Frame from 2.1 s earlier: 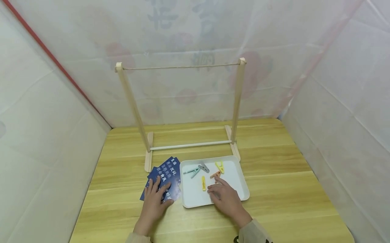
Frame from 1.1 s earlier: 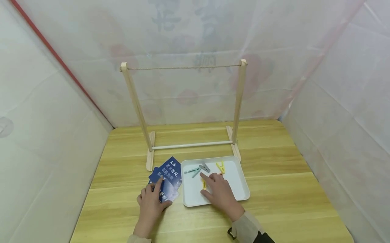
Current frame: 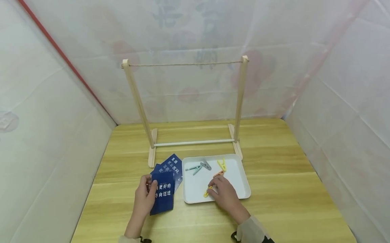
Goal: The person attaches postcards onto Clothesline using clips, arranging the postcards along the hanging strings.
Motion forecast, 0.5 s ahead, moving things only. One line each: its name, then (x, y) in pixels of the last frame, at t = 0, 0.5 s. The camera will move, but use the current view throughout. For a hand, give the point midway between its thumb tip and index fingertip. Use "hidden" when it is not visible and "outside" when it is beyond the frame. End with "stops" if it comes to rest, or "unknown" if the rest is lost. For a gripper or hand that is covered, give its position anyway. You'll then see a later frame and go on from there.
blue postcard with two lines of text: (161, 193) (165, 182)
yellow clip: (208, 192) (211, 182)

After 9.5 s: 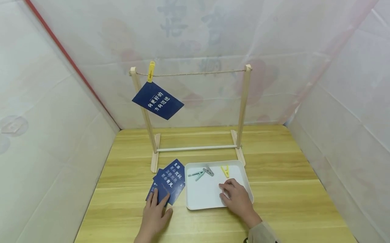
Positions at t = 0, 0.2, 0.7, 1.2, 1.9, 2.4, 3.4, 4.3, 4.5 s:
blue postcard with four lines of text: (171, 178) (171, 179) (170, 182) (170, 195) (167, 197) (166, 198) (165, 183) (171, 170) (174, 168)
orange clip: hidden hidden hidden (225, 191) (227, 192) (227, 192) (228, 186) (231, 184) (229, 181)
left hand: (172, 204) (172, 207) (170, 199) (173, 212) (164, 197) (162, 198) (158, 187) (164, 178) (165, 175)
right hand: (223, 192) (225, 193) (225, 194) (225, 194) (226, 190) (226, 192) (225, 186) (233, 176) (231, 175)

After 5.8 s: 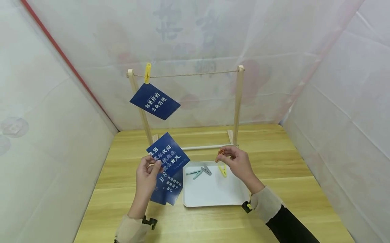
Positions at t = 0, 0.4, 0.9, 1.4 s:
blue postcard with four lines of text: (168, 155) (169, 150) (168, 141) (169, 134)
orange clip: (219, 155) (217, 150) (212, 138) (208, 130)
left hand: (158, 161) (160, 155) (159, 146) (158, 139)
right hand: (222, 155) (219, 149) (213, 137) (208, 129)

